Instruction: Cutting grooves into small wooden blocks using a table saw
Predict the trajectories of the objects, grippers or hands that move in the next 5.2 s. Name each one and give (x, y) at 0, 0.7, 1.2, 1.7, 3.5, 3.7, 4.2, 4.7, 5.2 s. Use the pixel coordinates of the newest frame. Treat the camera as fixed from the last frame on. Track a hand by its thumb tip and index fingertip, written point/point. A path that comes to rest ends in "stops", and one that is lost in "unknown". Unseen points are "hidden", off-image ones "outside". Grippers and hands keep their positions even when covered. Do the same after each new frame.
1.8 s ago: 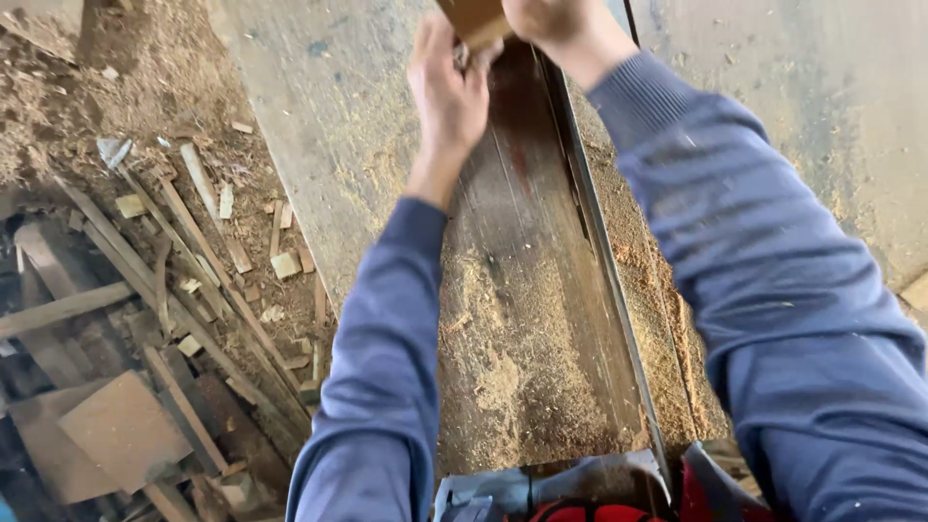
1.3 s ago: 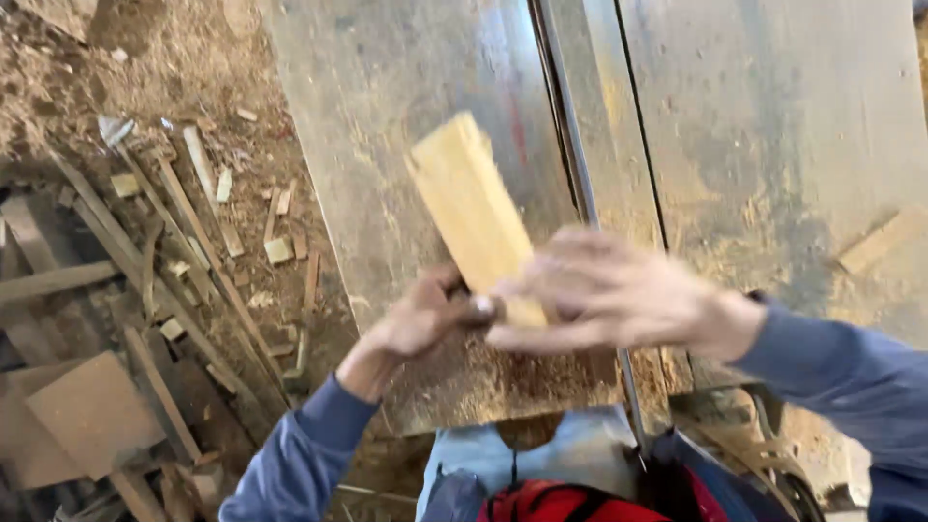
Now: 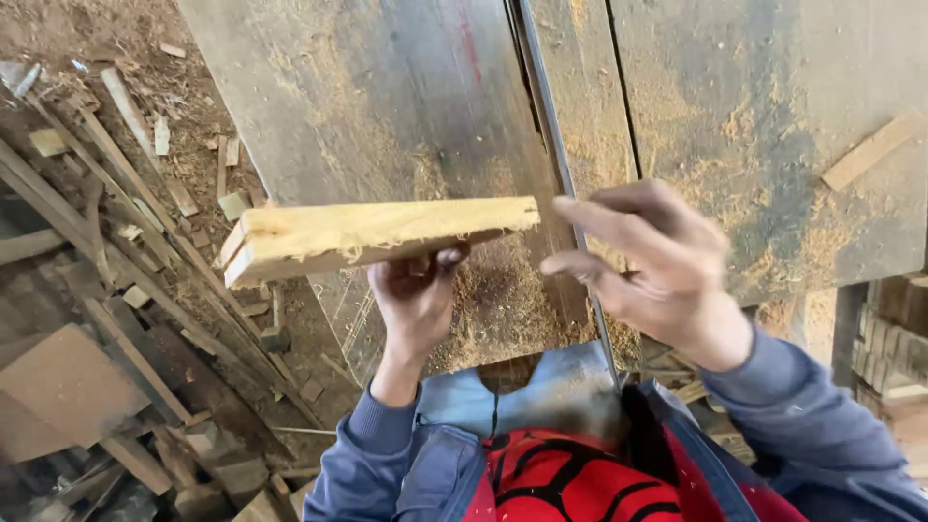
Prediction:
yellow-brown wooden block: (380, 238) (378, 361) (465, 95) (491, 36) outside (790, 97) outside outside outside
left hand: (449, 261)/(422, 263) (388, 398)/(430, 355) (477, 123)/(469, 92) (483, 53)/(461, 35) outside (755, 72)/(765, 42) (863, 318)/outside (709, 324)/(766, 297) (818, 352)/(871, 327)
right hand: (551, 254)/(567, 206) (581, 279)/(567, 268) (554, 138)/outside (513, 21)/(498, 4) outside (786, 295)/outside outside outside outside

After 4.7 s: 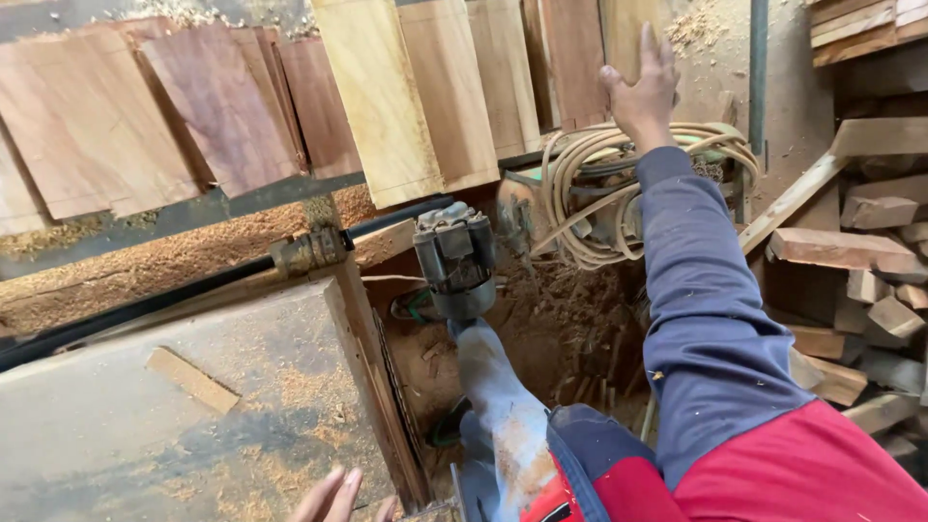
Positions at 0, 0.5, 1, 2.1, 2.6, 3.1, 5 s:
yellow-brown wooden block: (632, 32) (633, 37) (640, 49) (640, 49) (640, 49) (640, 49) hidden
pale yellow wooden block: (377, 94) (377, 94) (377, 94) outside outside outside outside
left hand: (394, 505)/(363, 460) (399, 475)/(363, 443) (417, 498)/(389, 464) outside outside outside outside
right hand: (612, 64)/(655, 17) (591, 74)/(649, 19) (362, 178)/(444, 75) outside outside unknown

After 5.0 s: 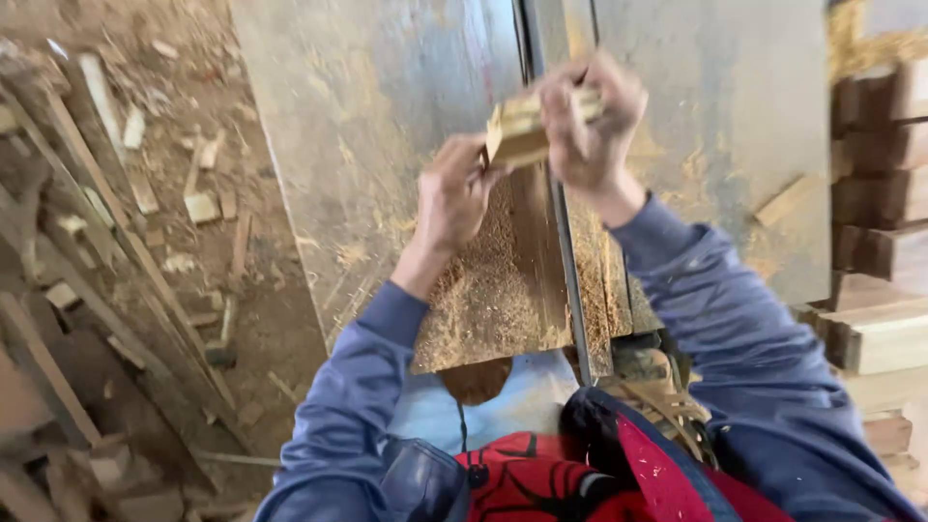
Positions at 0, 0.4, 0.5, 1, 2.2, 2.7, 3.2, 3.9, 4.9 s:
pale yellow wooden block: (534, 128) (534, 100) (531, 85) (515, 57) (494, 15) outside outside (523, 119) (511, 48)
left hand: (497, 160)/(491, 144) (504, 123)/(491, 115) (503, 116)/(492, 104) (502, 84)/(487, 66) (493, 51)/(478, 28) (490, 2)/outside (461, 57)/(437, 59) (503, 138)/(496, 117) (502, 83)/(485, 55)

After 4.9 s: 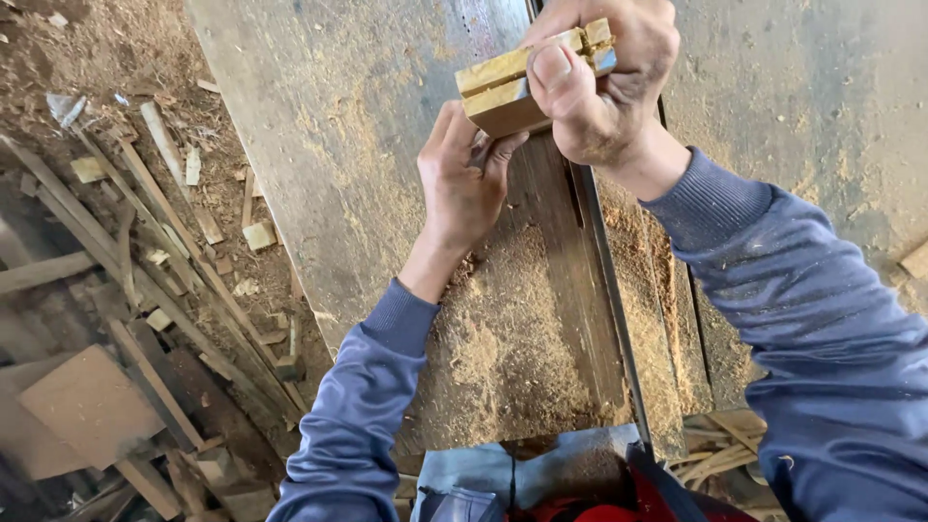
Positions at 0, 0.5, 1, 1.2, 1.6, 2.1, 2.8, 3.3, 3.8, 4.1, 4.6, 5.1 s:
pale yellow wooden block: (528, 84) (518, 53) (504, 7) outside outside (522, 180) (551, 149) (504, 97) (511, 73) (506, 54) outside (463, 45)
left hand: (521, 129)/(495, 99) (512, 105)/(488, 74) (506, 70)/(480, 34) (501, 45)/(474, 1) outside (519, 221)/(501, 189) (536, 176)/(514, 157) (524, 134)/(498, 104) (524, 117)/(498, 85) (521, 104)/(492, 67) (506, 48)/(478, 10) (487, 130)/(489, 87)
right hand: (548, 46)/(530, 68) (536, 2)/(524, 34) outside outside outside (479, 179)/(380, 174) (566, 115)/(552, 140) (526, 76)/(505, 41) (513, 16)/(566, 51) (507, 14)/(519, 20) outside outside/(660, 71)

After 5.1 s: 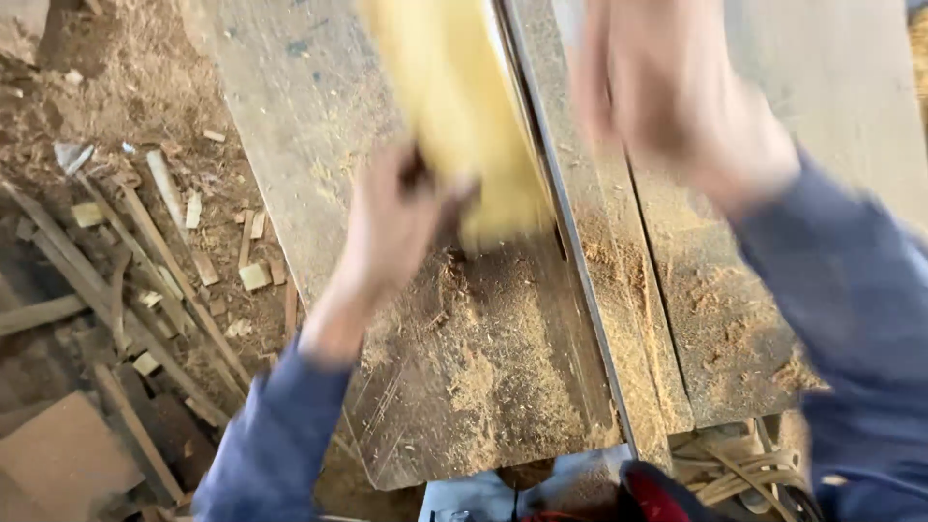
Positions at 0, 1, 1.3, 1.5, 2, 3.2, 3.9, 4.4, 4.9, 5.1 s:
pale yellow wooden block: (457, 109) (531, 198) (530, 176) (522, 154) (514, 128) (473, 50) (578, 367) outside outside outside
left hand: (477, 174)/(478, 141) (520, 218)/(499, 196) (514, 199)/(494, 179) (509, 183)/(489, 161) (504, 162)/(481, 144) (482, 87)/(459, 71) (543, 491)/(527, 420) outside outside outside
right hand: (621, 44)/(611, 130) (559, 200)/(536, 188) (550, 166)/(531, 166) (540, 128)/(525, 144) (534, 90)/(554, 122) unknown

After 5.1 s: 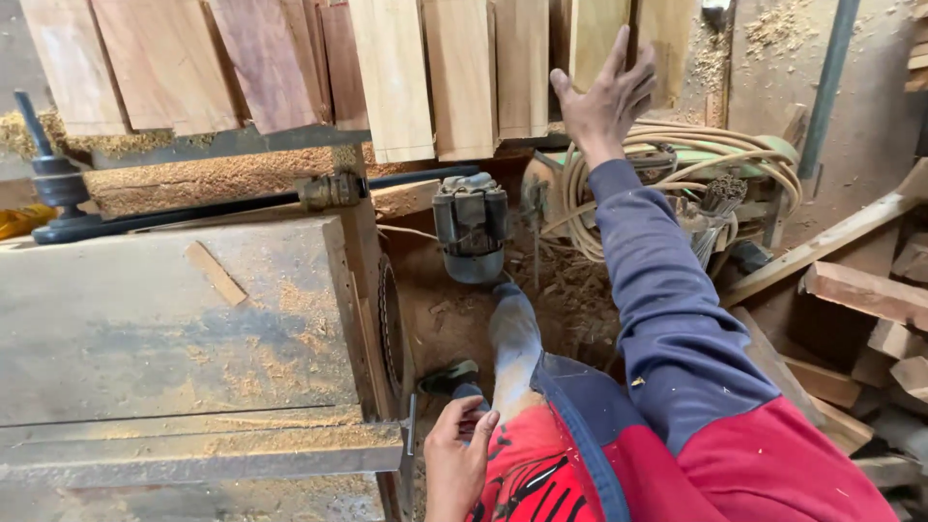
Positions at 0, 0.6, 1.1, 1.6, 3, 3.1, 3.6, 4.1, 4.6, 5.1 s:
tan wooden block: (460, 75) (478, 74) (466, 428) outside outside outside outside outside outside outside
left hand: (492, 416)/(485, 403) (487, 424)/(479, 412) (355, 518)/(304, 432) outside outside outside outside outside outside outside
right hand: (554, 73)/(631, 28) (501, 146)/(489, 111) (596, 410)/(578, 395) outside outside outside outside outside outside outside

